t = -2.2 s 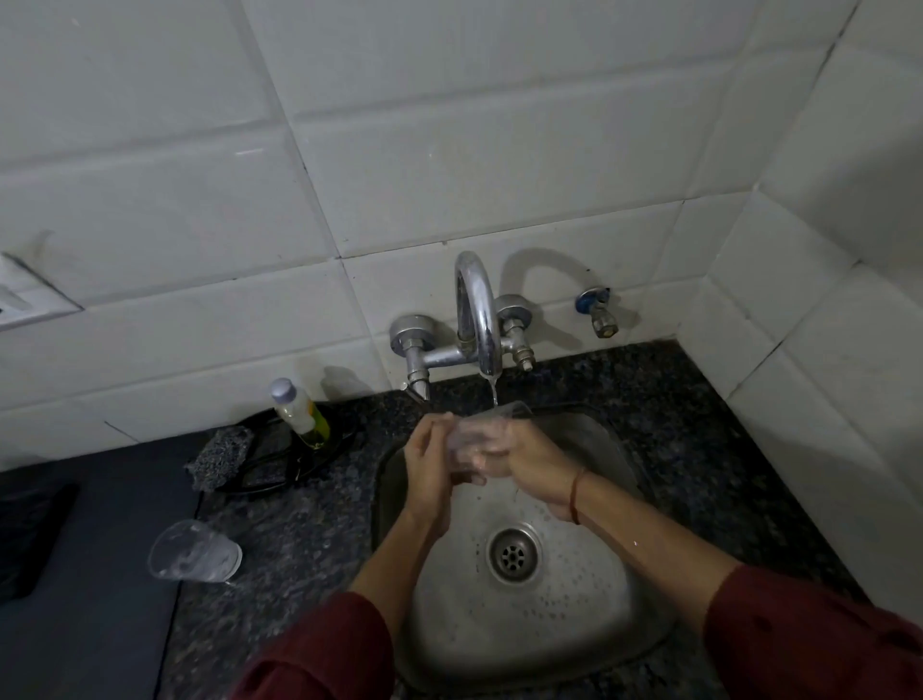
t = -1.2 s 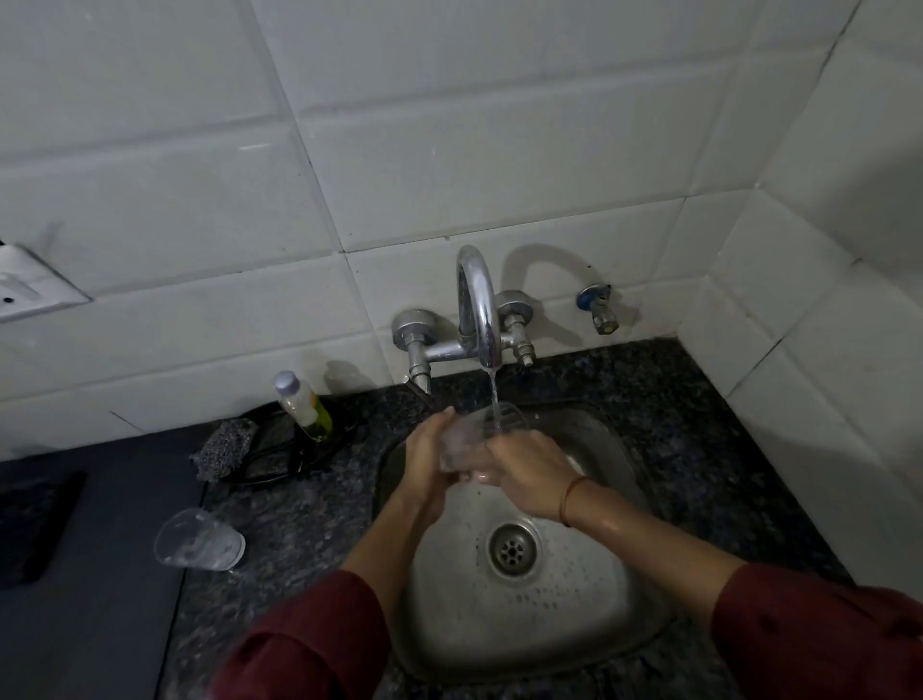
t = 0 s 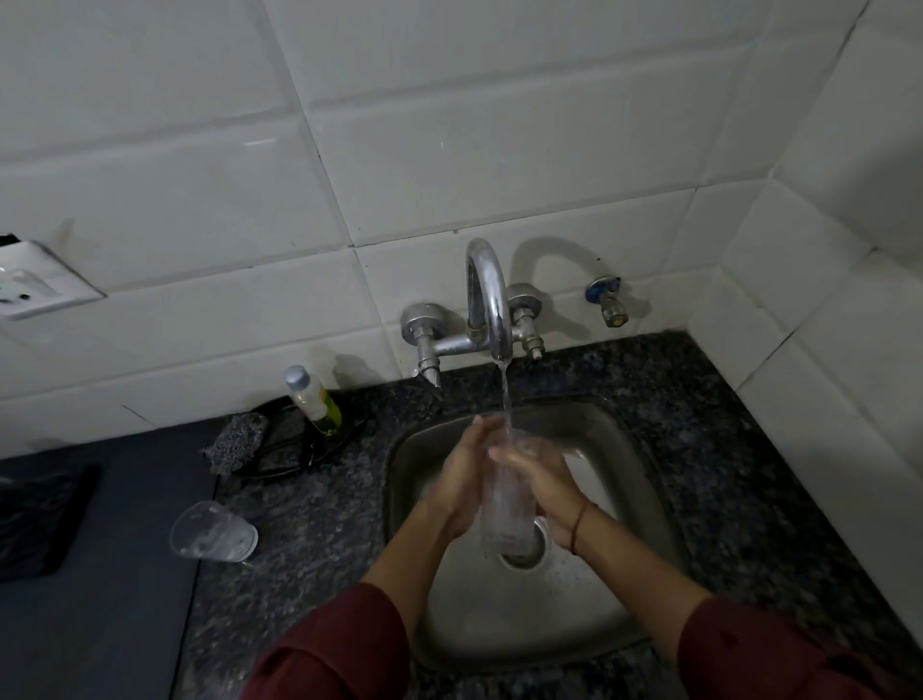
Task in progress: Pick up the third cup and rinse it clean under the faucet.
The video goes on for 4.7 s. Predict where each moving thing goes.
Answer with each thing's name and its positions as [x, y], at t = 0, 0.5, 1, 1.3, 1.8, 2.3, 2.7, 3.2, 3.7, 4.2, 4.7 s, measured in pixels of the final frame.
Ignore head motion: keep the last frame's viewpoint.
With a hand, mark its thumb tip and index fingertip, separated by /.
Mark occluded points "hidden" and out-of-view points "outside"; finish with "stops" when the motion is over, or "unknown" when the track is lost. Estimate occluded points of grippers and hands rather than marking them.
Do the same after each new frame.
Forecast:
tall ribbed clear glass: [508, 498] [510, 482] [510, 468] [502, 452] [492, 443] [487, 449] [513, 451] [503, 453] [502, 437] [510, 437] [486, 428]
left hand: [483, 424]/[518, 435] [482, 392]/[486, 431] [511, 403]/[494, 436] [503, 404]/[495, 437] [489, 393]/[480, 425] [481, 390]/[476, 417] [486, 386]/[485, 416] [476, 382]/[500, 394] [504, 434]/[531, 438] [474, 423]/[488, 434] [461, 408]/[485, 429]
right hand: [490, 448]/[495, 443] [482, 440]/[468, 459] [483, 491]/[487, 478] [498, 480]/[509, 433] [485, 468]/[497, 414] [467, 467]/[481, 423] [480, 455]/[479, 447] [499, 497]/[500, 448] [464, 477]/[497, 412] [495, 472]/[486, 463] [475, 460]/[466, 458]

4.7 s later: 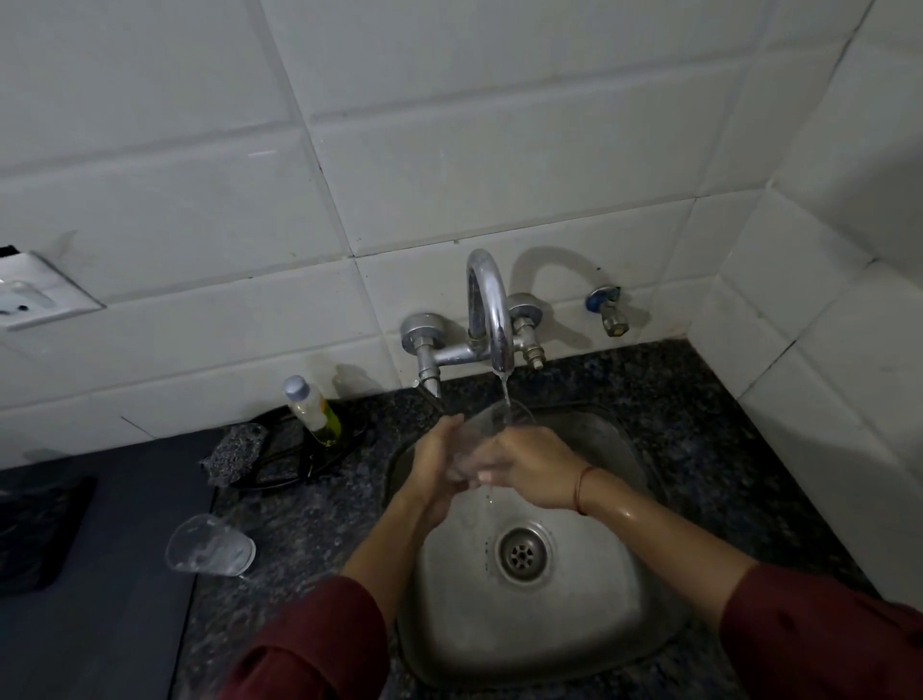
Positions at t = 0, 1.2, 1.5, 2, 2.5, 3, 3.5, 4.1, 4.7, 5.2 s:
tall ribbed clear glass: [487, 439] [499, 447] [516, 453] [530, 463] [522, 464] [487, 442] [505, 460] [520, 495] [508, 455] [499, 465]
left hand: [462, 419]/[486, 440] [470, 425]/[490, 439] [483, 420]/[484, 442] [517, 399]/[544, 415] [511, 419]/[505, 433] [479, 441]/[505, 450] [494, 447]/[524, 453] [483, 443]/[504, 444] [497, 431]/[524, 437] [438, 416]/[414, 392]
right hand: [477, 472]/[468, 469] [496, 428]/[486, 440] [531, 420]/[534, 426] [530, 453]/[505, 467] [538, 446]/[516, 461] [461, 440]/[485, 416] [476, 468]/[499, 405] [497, 462]/[525, 450] [518, 421]/[501, 435] [474, 471]/[496, 413]

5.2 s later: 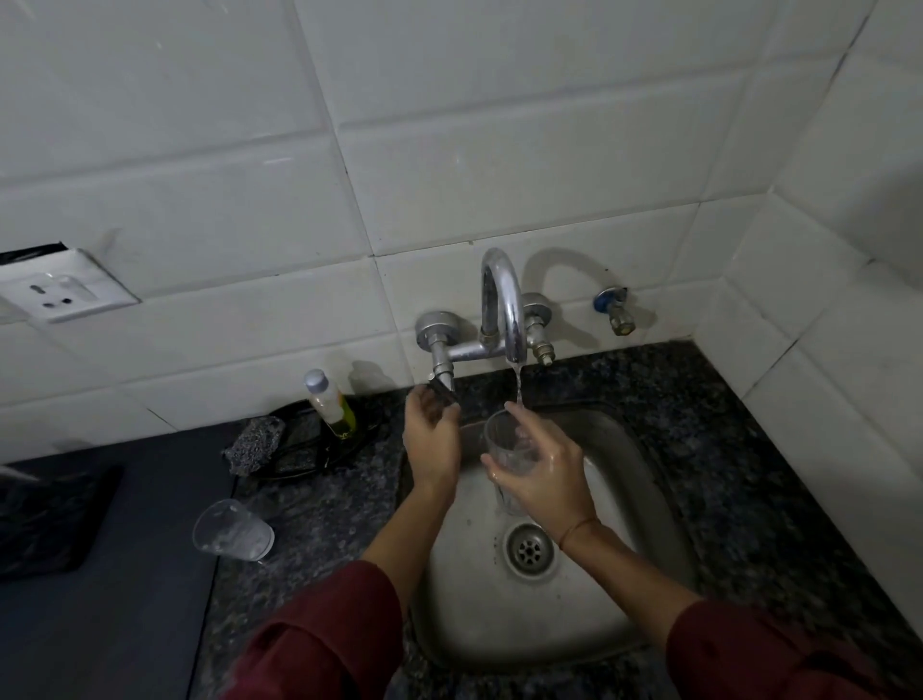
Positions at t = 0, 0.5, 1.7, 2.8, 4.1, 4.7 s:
tall ribbed clear glass: [511, 455] [507, 458] [532, 459] [550, 450] [492, 487] [142, 520]
left hand: [452, 409]/[429, 386] [465, 396]/[466, 371] [492, 412]/[505, 446] [496, 451]/[510, 462] [458, 478]/[474, 490] [70, 542]/[81, 545]
right hand: [487, 460]/[508, 405] [481, 458]/[502, 403] [522, 513]/[544, 453] [522, 458]/[546, 415] [459, 494]/[488, 459] [51, 533]/[110, 497]

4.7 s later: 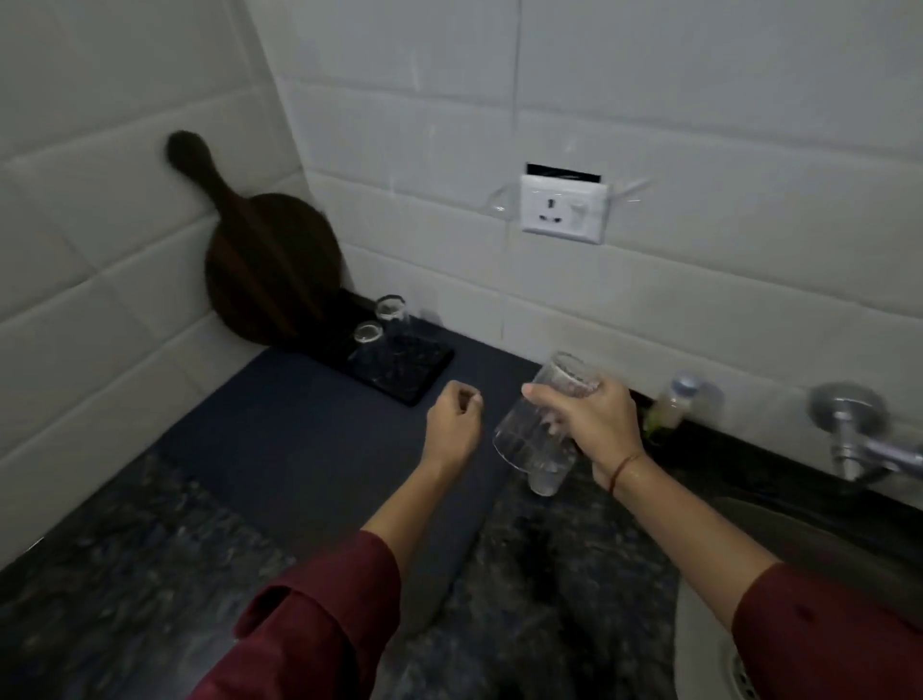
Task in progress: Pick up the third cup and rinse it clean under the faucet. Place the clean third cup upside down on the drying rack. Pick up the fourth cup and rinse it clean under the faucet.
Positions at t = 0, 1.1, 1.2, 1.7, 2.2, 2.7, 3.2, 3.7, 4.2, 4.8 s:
tall ribbed clear glass: [545, 416] [424, 334] [422, 334] stops
short clear glass: [549, 468] [549, 468] [549, 468] [549, 468] [542, 456] [625, 506] [879, 576] [906, 583] [903, 570] [883, 565]
metal faucet lever handle: [862, 478] [862, 478] [862, 478] [862, 478] [862, 478] [862, 478] [862, 478] [855, 467] [842, 468] [843, 474]
left hand: [476, 396]/[478, 402] [389, 386]/[375, 379] [391, 388]/[377, 381] [449, 408]/[449, 405] [506, 467]/[504, 458] [568, 485]/[573, 481] [853, 518]/[812, 488] [882, 466]/[871, 487] [861, 462]/[851, 493] [857, 541]/[892, 562]
right hand: [521, 391]/[543, 386] [390, 333]/[414, 313] [389, 335]/[415, 312] [480, 347]/[491, 351] [514, 476]/[545, 426] [598, 505]/[638, 485] [855, 591]/[907, 575] [889, 591]/outside [886, 578]/outside [888, 588]/outside

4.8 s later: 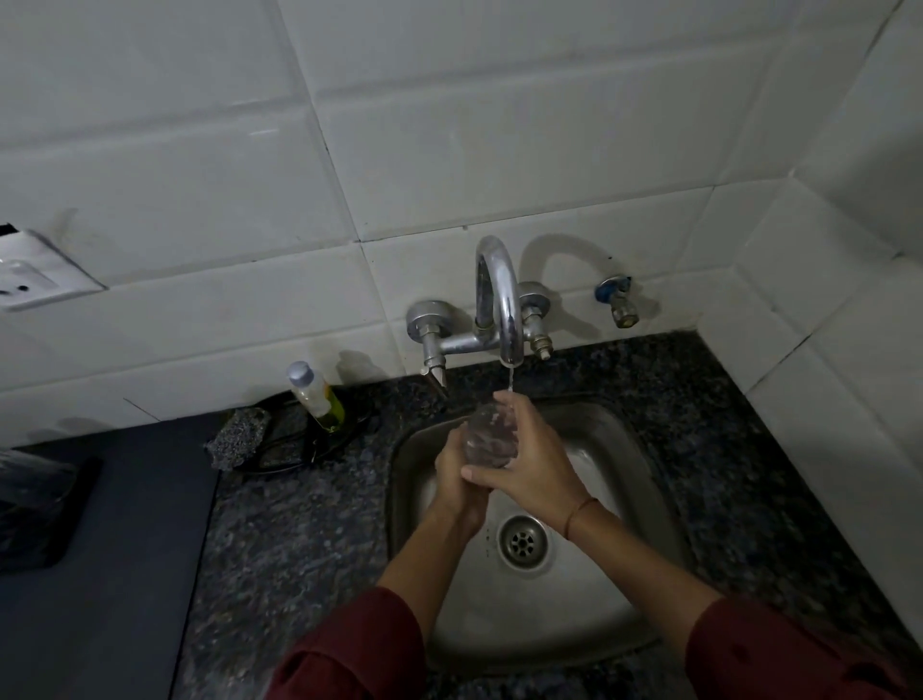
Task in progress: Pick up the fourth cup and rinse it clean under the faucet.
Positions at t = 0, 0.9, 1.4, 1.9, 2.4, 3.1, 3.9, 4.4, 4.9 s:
left hand: [470, 430]/[499, 428] [471, 410]/[489, 436] [474, 413]/[494, 436] [473, 412]/[484, 430] [490, 405]/[503, 429] [479, 407]/[494, 425] [472, 404]/[494, 435] [481, 402]/[496, 421] [472, 403]/[495, 429]
right hand: [464, 474]/[491, 399] [493, 453]/[481, 450] [496, 461]/[486, 455] [483, 456]/[471, 456] [487, 463]/[481, 458] [491, 450]/[476, 443] [485, 461]/[476, 461] [488, 454]/[471, 452] [485, 460]/[475, 454]

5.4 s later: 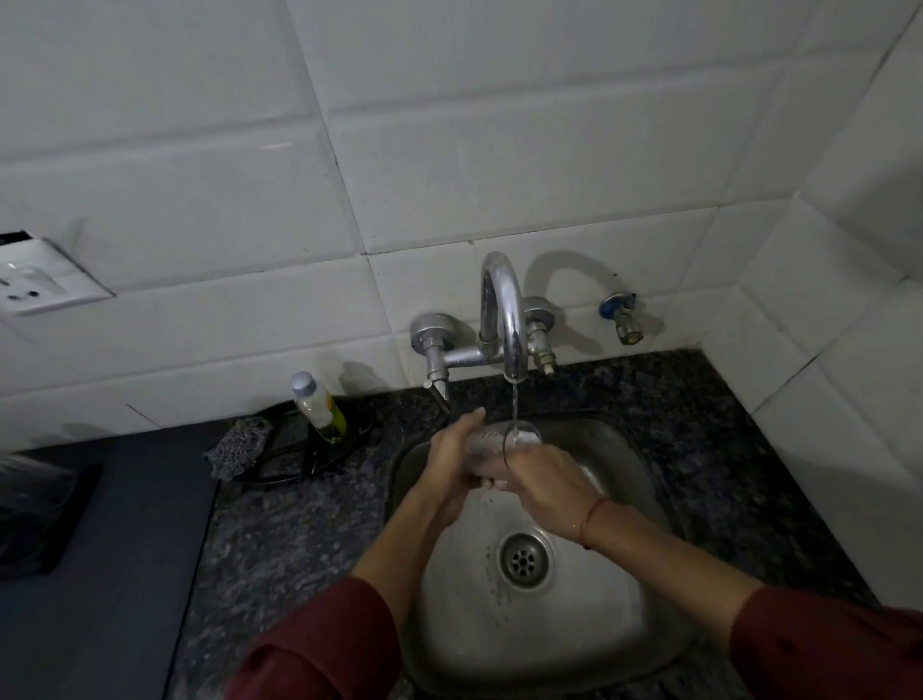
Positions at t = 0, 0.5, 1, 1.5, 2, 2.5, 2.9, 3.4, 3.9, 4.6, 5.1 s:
short clear glass: [499, 450] [494, 446] [497, 444] [529, 462] [525, 452] [497, 443] [492, 441] [500, 444] [489, 446] [490, 450] [486, 455]
left hand: [487, 414]/[503, 438] [468, 413]/[483, 444] [457, 424]/[480, 442] [489, 412]/[528, 432] [503, 407]/[521, 421] [466, 436]/[492, 438] [458, 418]/[477, 434] [462, 416]/[476, 444] [461, 423]/[472, 446] [478, 429]/[494, 460] [476, 423]/[491, 441]
right hand: [494, 472]/[484, 460] [486, 466]/[472, 469] [509, 432]/[534, 402] [542, 441]/[509, 456] [532, 426]/[499, 448] [486, 471]/[504, 414] [509, 450]/[494, 448] [511, 447]/[499, 445] [498, 459]/[486, 453] [498, 476]/[486, 464] [489, 465]/[480, 464]

